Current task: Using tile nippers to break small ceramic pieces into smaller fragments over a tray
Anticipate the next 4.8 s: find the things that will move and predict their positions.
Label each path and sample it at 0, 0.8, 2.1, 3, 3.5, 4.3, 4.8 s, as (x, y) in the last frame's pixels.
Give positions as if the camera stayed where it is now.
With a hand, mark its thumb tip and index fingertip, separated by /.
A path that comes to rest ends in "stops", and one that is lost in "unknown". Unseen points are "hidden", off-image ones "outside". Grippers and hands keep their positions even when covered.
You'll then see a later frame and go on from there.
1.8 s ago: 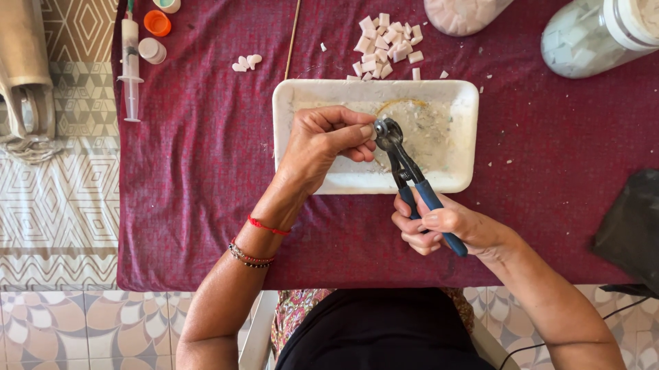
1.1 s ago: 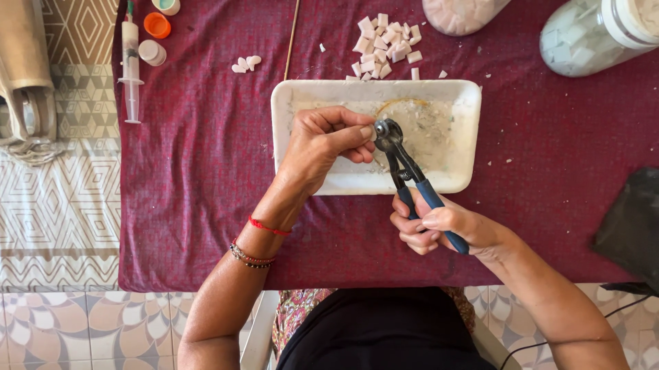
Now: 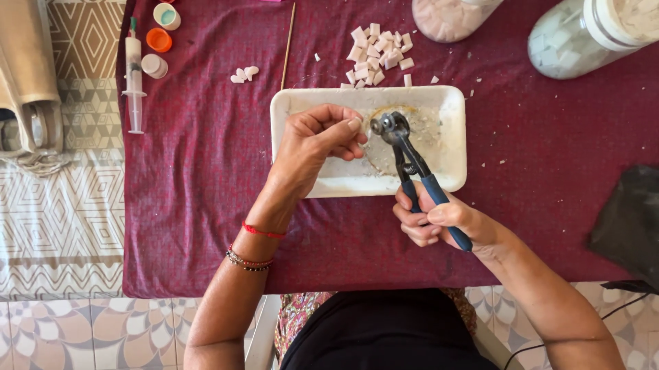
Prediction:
blue-handled tile nippers: (414, 172) (408, 175) (403, 179) (412, 174) (406, 178) stops
small pale ceramic piece: (358, 121) (370, 133) (369, 136) (364, 130) (370, 135) stops
left hand: (357, 124)/(361, 120) (371, 138)/(370, 127) (369, 141)/(364, 134) (362, 133)/(365, 126) (370, 140)/(366, 134) stops
right hand: (429, 223)/(404, 209) (420, 223)/(397, 210) (413, 227)/(392, 213) (424, 226)/(397, 208) (419, 229)/(395, 215) (413, 226)/(393, 215) (412, 227)/(394, 214)

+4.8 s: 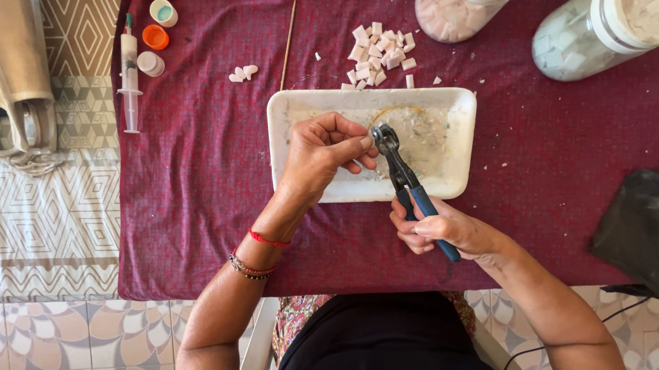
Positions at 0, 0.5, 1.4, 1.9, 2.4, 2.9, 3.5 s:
right hand: (414, 232)/(396, 218) (417, 234)/(397, 218) (428, 228)/(401, 212) (432, 236)/(400, 217) (433, 239)/(402, 222) (423, 236)/(404, 223) (432, 236)/(410, 226)

